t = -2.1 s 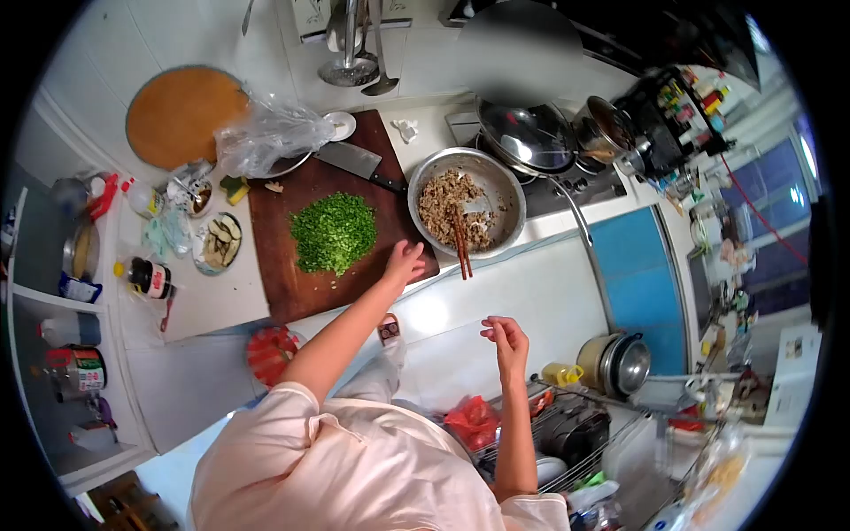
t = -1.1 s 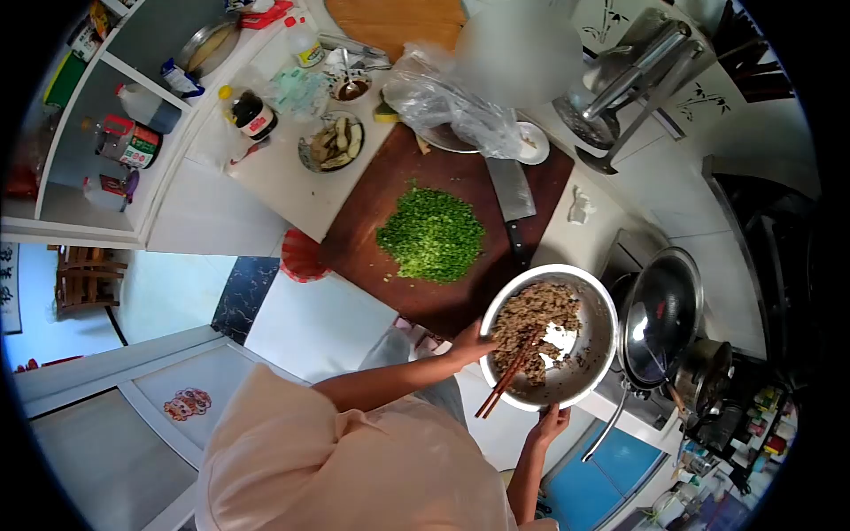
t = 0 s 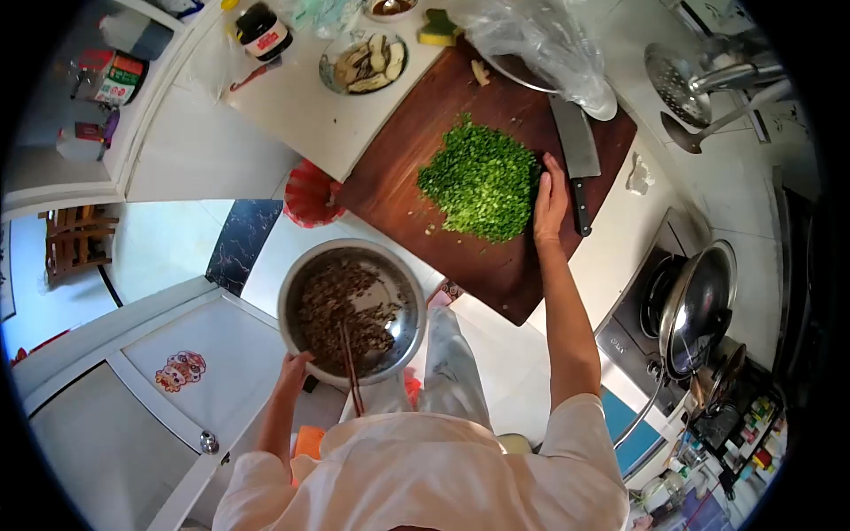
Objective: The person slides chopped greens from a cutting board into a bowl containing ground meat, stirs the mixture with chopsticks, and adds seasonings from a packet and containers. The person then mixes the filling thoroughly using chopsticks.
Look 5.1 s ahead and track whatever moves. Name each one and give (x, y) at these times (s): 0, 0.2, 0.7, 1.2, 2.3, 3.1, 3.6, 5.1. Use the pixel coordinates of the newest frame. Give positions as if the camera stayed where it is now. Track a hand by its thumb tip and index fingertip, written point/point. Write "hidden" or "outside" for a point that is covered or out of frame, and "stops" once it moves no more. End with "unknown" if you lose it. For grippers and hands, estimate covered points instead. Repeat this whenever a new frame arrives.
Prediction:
stainless steel mixing bowl: (352, 313) (378, 298) (404, 293) (398, 291) (385, 285) (378, 279) (377, 278) (362, 268)
pile of chopped greens: (482, 181) (482, 181) (476, 182) (469, 187) (456, 187) (452, 185) (434, 198) (359, 264)
left hand: (309, 352)/(305, 350) (334, 330)/(331, 327) (366, 328)/(366, 324) (352, 324)/(353, 317) (338, 317)/(338, 311) (331, 310)/(332, 306) (328, 305)/(329, 297) (314, 293)/(315, 283)
right hand: (546, 174)/(547, 158) (533, 175)/(532, 159) (532, 179)/(531, 163) (491, 222)/(492, 214) (481, 203)/(486, 197) (520, 141)/(518, 130) (442, 215)/(442, 210) (351, 268)/(348, 257)

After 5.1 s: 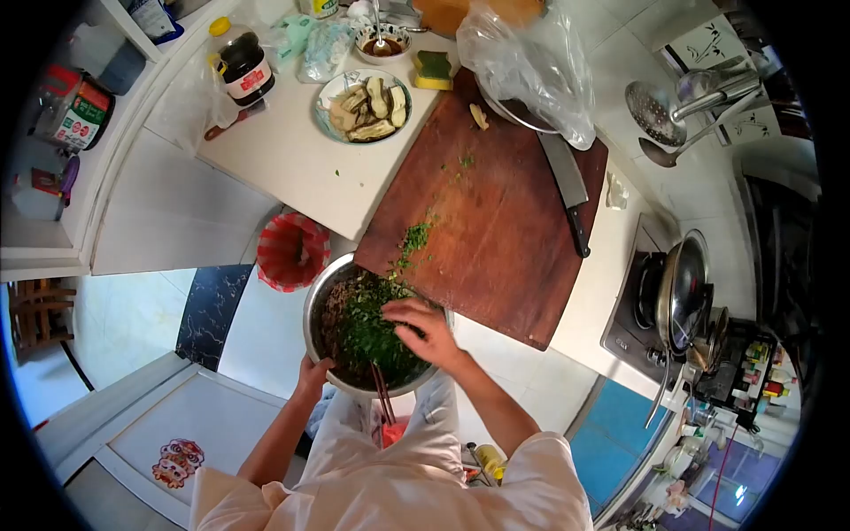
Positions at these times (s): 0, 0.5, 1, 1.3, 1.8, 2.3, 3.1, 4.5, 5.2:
stainless steel mixing bowl: (376, 325) (363, 323) (367, 319) (364, 320) (352, 336) (347, 327) (546, 232) (532, 225) (536, 222)
pair of brown wooden chopsticks: (382, 392) (382, 392) (382, 392) (382, 392) (382, 392) (382, 392) (382, 392) (522, 287) (492, 309)
pile of chopped greens: (376, 323) (369, 317) (369, 317) (358, 323) (353, 334) (353, 334) (353, 334) (547, 210) (541, 211)
left hand: (330, 361)/(327, 349) (314, 360)/(312, 349) (319, 358)/(317, 345) (314, 362)/(311, 348) (308, 380)/(305, 371) (292, 394)/(287, 376) (499, 227)/(477, 185) (489, 167)/(470, 166) (492, 167)/(467, 168)
right hand: (396, 329)/(390, 318) (489, 123)/(474, 125) (427, 186)/(416, 193) (378, 313)/(371, 307) (330, 363)/(323, 353) (371, 355)/(363, 340) (621, 236)/(581, 214) (556, 247)/(558, 241) (541, 276)/(538, 261)

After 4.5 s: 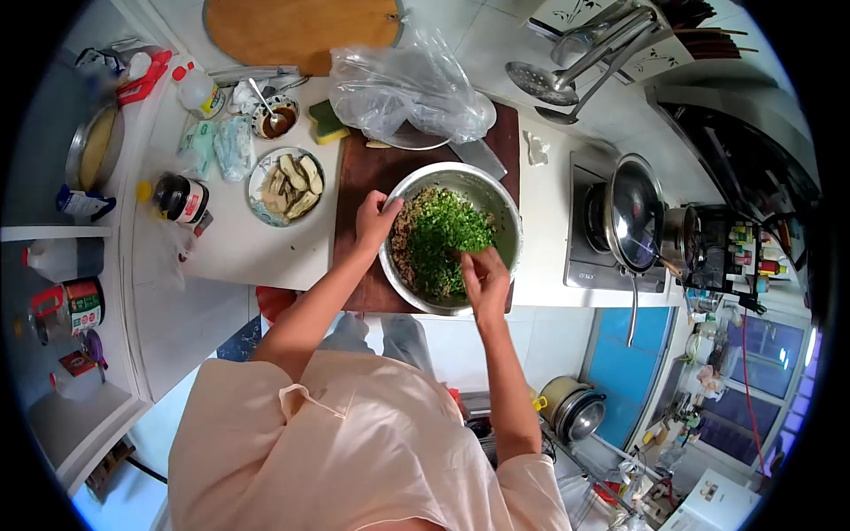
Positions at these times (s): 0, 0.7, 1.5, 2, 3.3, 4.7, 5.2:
pair of brown wooden chopsticks: (471, 269) (453, 296) (457, 264) (472, 284) (499, 281) (461, 242) (526, 197)
left hand: (400, 201)/(387, 204) (402, 202)/(384, 209) (401, 203)/(385, 210) (402, 206)/(386, 213) (402, 204)/(385, 214) (390, 191)/(387, 204) (408, 183)/(393, 198)
right hand: (465, 263)/(465, 256) (455, 293)/(450, 283) (467, 259)/(460, 253) (479, 274)/(474, 273) (500, 269)/(494, 268) (463, 233)/(454, 225) (541, 186)/(534, 187)

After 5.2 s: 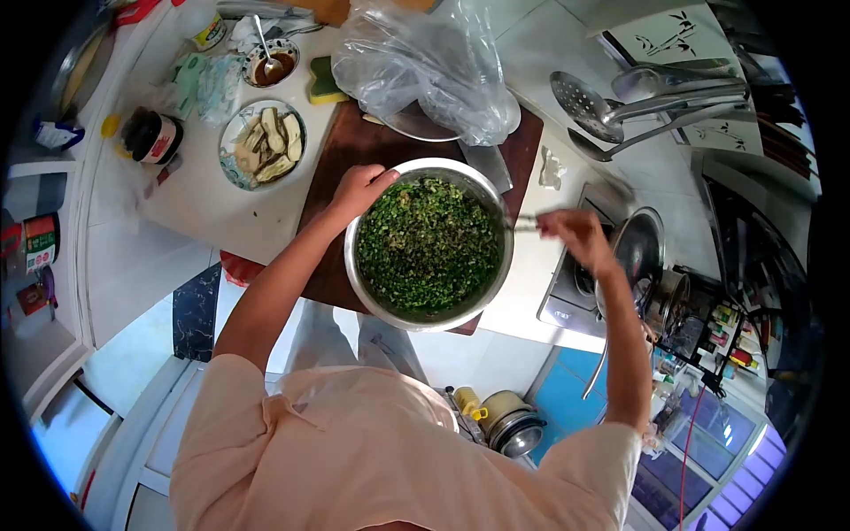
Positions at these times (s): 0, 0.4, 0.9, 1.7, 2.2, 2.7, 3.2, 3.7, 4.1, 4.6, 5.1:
pair of brown wooden chopsticks: (526, 222) (449, 280) (442, 272) (444, 299) (493, 318) (499, 308) (479, 302) (489, 299) (474, 274) (506, 270) (489, 279)
left hand: (397, 174)/(377, 186) (386, 184)/(368, 197) (388, 184)/(366, 194) (388, 185)/(370, 196) (387, 185)/(369, 197) (380, 191)/(364, 204) stops
right hand: (550, 225)/(541, 222) (460, 289)/(456, 282) (455, 281)/(450, 275) (455, 305)/(448, 298) (508, 332)/(502, 327) (517, 317)/(509, 311) (493, 307)/(485, 301) (499, 308)/(491, 304) (488, 283)/(480, 277) (517, 279)/(509, 272) (503, 288)/(496, 280)

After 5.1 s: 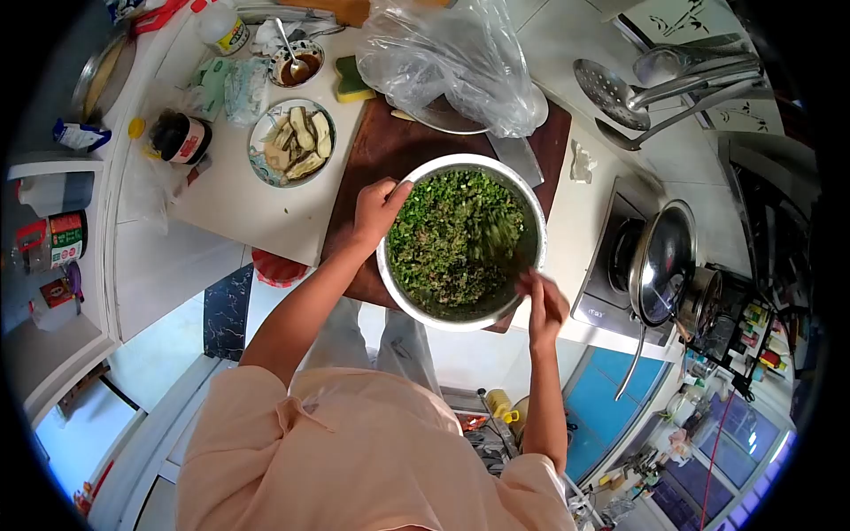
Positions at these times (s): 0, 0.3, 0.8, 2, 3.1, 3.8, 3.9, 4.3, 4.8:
pair of brown wooden chopsticks: (522, 272) (459, 269) (471, 242) (464, 298) (486, 244) (529, 302) (493, 328) (510, 307) (507, 308)
right hand: (536, 281)/(529, 273) (476, 280)/(467, 272) (488, 252)/(480, 248) (473, 306)/(468, 302) (503, 255)/(495, 252) (551, 317)/(543, 315) (515, 335)/(506, 332) (525, 315)/(515, 312) (524, 315)/(516, 312)

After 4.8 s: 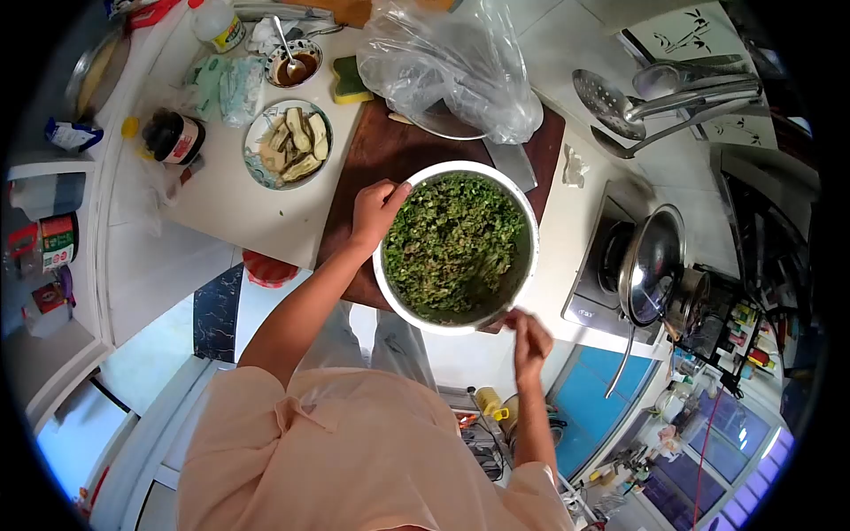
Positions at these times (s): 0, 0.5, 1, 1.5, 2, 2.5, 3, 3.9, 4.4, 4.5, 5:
pair of brown wooden chopsticks: (502, 311) (497, 322) (471, 322) (466, 269) (512, 175) (529, 188) (519, 207) (528, 311) (526, 318) (511, 331) (499, 303)
left hand: (408, 186)/(394, 199) (409, 186)/(395, 200) (409, 184)/(397, 198) (398, 178)/(398, 195) (401, 180)/(394, 198) (434, 168)/(418, 180) (463, 163)/(444, 170) (413, 198)/(403, 208) (445, 179)/(423, 187) (439, 182)/(420, 191) (429, 189)/(417, 194)
right hand: (519, 317)/(511, 314) (510, 328)/(502, 326) (489, 329)/(482, 328) (480, 279)/(473, 269) (511, 166)/(508, 171) (545, 176)/(540, 179) (527, 209)/(525, 205) (544, 327)/(541, 320) (546, 337)/(543, 330) (528, 352)/(525, 345) (513, 325)/(510, 313)

